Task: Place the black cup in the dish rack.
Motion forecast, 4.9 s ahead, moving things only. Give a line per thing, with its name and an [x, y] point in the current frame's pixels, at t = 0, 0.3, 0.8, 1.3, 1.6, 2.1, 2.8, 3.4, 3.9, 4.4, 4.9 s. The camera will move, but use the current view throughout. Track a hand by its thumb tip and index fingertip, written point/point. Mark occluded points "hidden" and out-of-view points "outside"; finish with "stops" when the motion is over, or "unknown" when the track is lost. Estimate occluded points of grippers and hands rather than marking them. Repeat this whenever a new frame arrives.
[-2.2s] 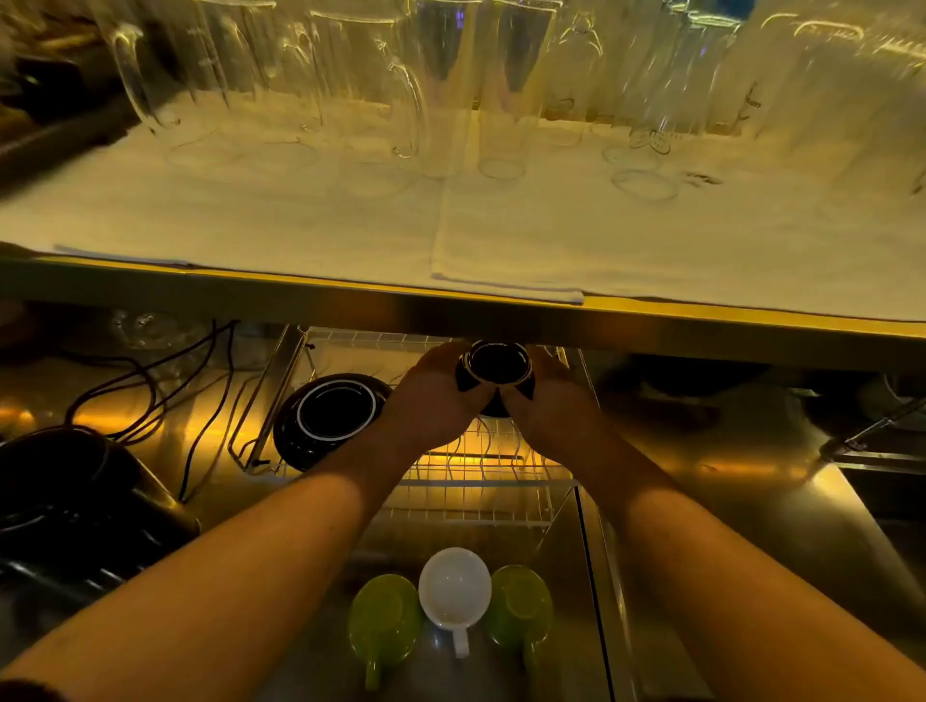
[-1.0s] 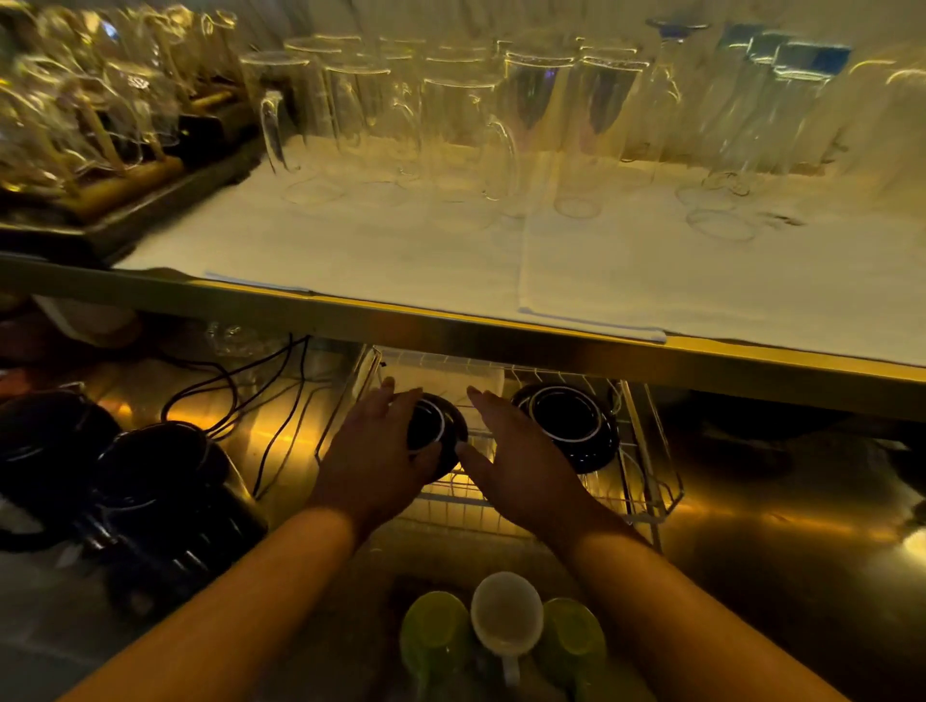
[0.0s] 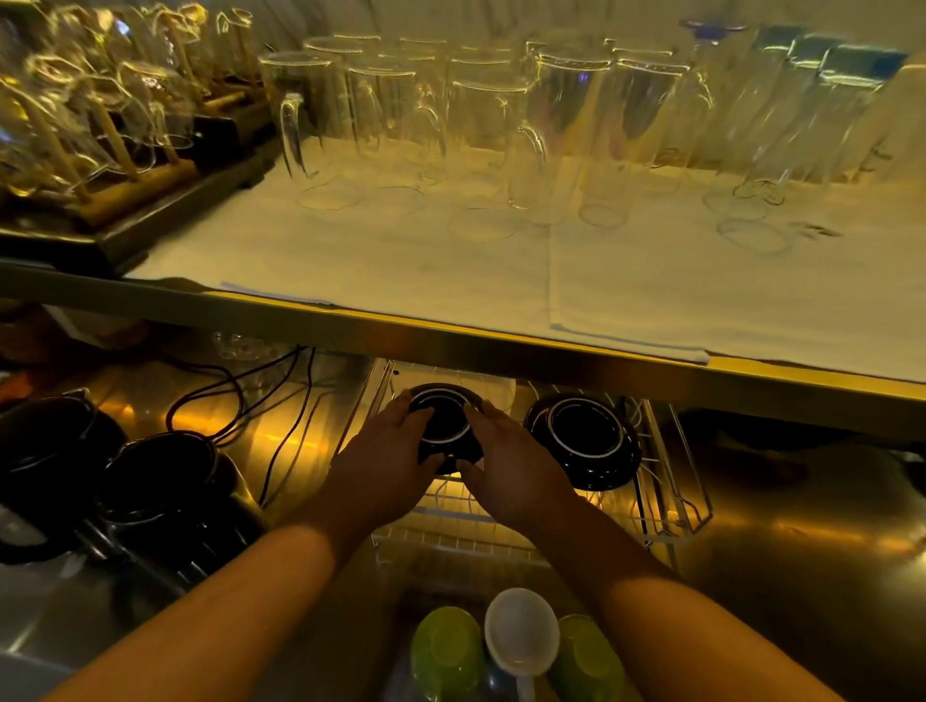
left hand: [442, 452]/[431, 404] [497, 472]/[494, 414] [572, 469]/[600, 428] [587, 468]/[577, 423] [572, 450]/[550, 417] [550, 472]/[564, 429] [536, 474]/[569, 438] [564, 479]/[570, 436] [558, 489]/[562, 441] [455, 482]/[463, 411] [478, 447]/[469, 402]
right hand: [456, 458]/[468, 397] [560, 467]/[571, 404] [584, 466]/[594, 414] [612, 438]/[603, 428] [606, 428]/[598, 409] [602, 504]/[580, 469] [626, 489]/[606, 453] [609, 537]/[616, 517] [604, 553]/[609, 534] [504, 453]/[503, 465] [465, 414]/[454, 407]

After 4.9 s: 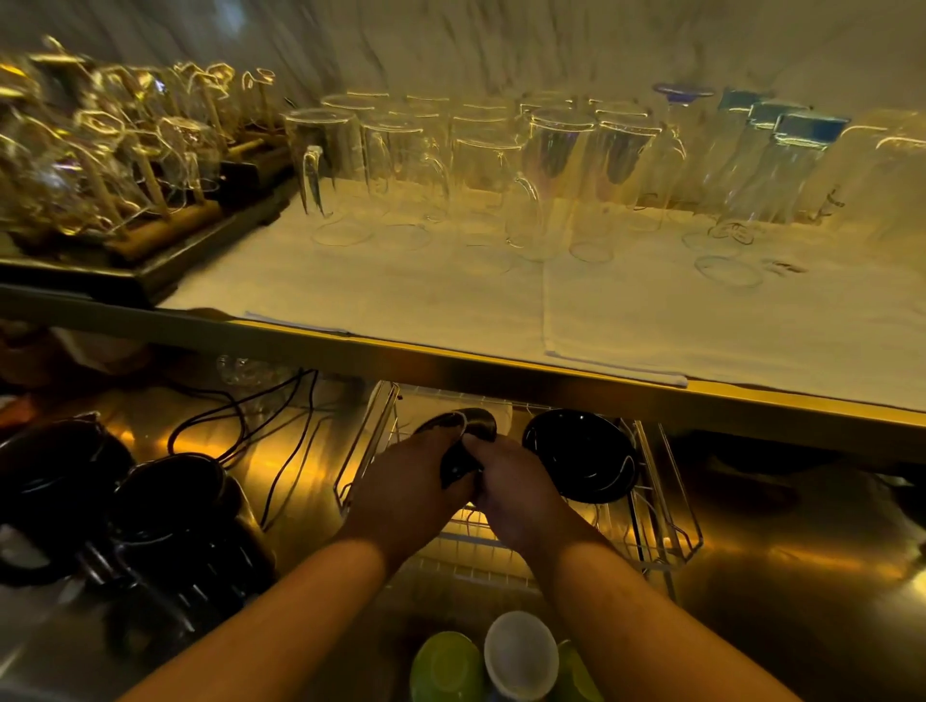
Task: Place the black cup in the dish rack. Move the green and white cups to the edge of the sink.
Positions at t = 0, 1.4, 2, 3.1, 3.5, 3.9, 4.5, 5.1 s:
green cup: [576, 677] [576, 677] [576, 677] [576, 677] [576, 677] [585, 689] [587, 681] [675, 671]
left hand: [477, 466]/[469, 424] [450, 499]/[453, 443] [470, 478]/[472, 441] [487, 534]/[467, 479] [450, 691]/[407, 630] outside outside outside
right hand: [465, 436]/[454, 428] [544, 483]/[549, 437] [558, 498]/[550, 465] [584, 549]/[573, 500] [605, 672]/[577, 620] outside outside [728, 672]/[739, 697]

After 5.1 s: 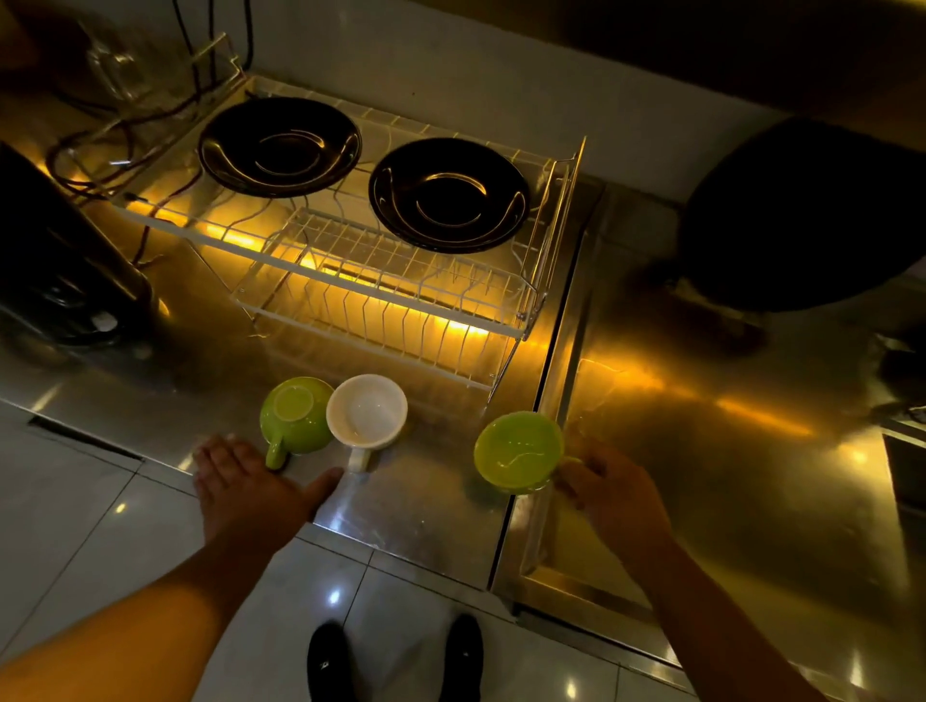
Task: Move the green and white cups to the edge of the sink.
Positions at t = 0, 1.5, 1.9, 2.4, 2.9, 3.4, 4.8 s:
green cup: [518, 452] [600, 373] stops
white cup: [366, 411] [366, 411] [366, 411] [367, 411] [373, 403] [474, 451] [670, 393]
right hand: [561, 458]/[563, 479] [584, 407]/[574, 408] [549, 423]/[549, 435] [343, 460]/[386, 482] [392, 435]/[399, 447] [499, 484]/[500, 508] [653, 422]/[649, 428]

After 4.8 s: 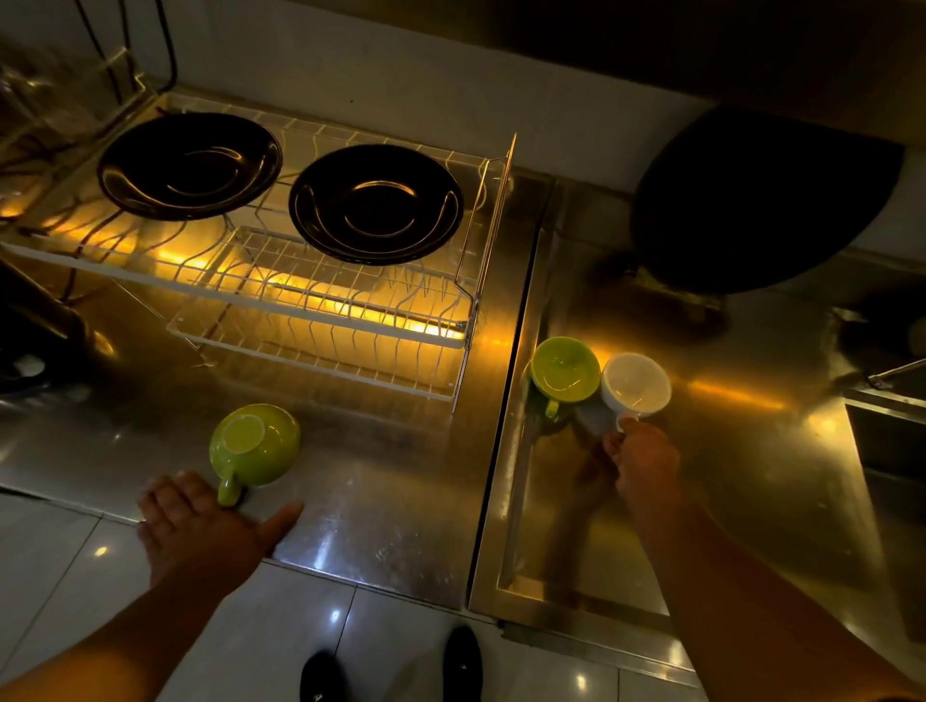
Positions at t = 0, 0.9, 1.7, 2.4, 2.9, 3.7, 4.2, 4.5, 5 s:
green cup: [255, 444] [255, 444] [263, 405] [603, 482] [703, 474] [707, 416] [702, 405] [709, 400] [709, 400]
left hand: [294, 495]/[184, 479] [274, 492]/[173, 475] [286, 500]/[191, 469] [483, 503]/[475, 450] [491, 499]/[478, 448] [482, 493]/[477, 448] stops
right hand: [621, 416]/[617, 422] [285, 509]/[273, 486] [278, 456]/[276, 434] [631, 523]/[614, 538] [731, 503]/[715, 508] [709, 455]/[701, 453] [704, 442]/[696, 449] [684, 433]/[698, 445] [635, 413]/[650, 422]

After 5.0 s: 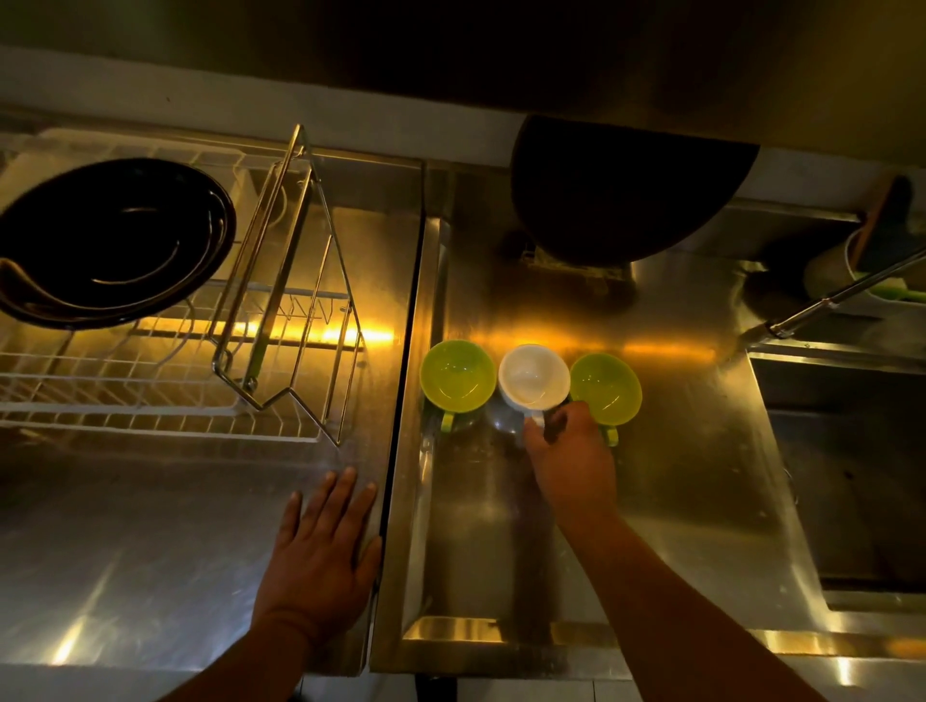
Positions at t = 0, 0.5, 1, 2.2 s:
right hand: [528, 417]/[545, 424] [442, 414]/[454, 429] [485, 409]/[494, 421] [604, 435]/[612, 436]

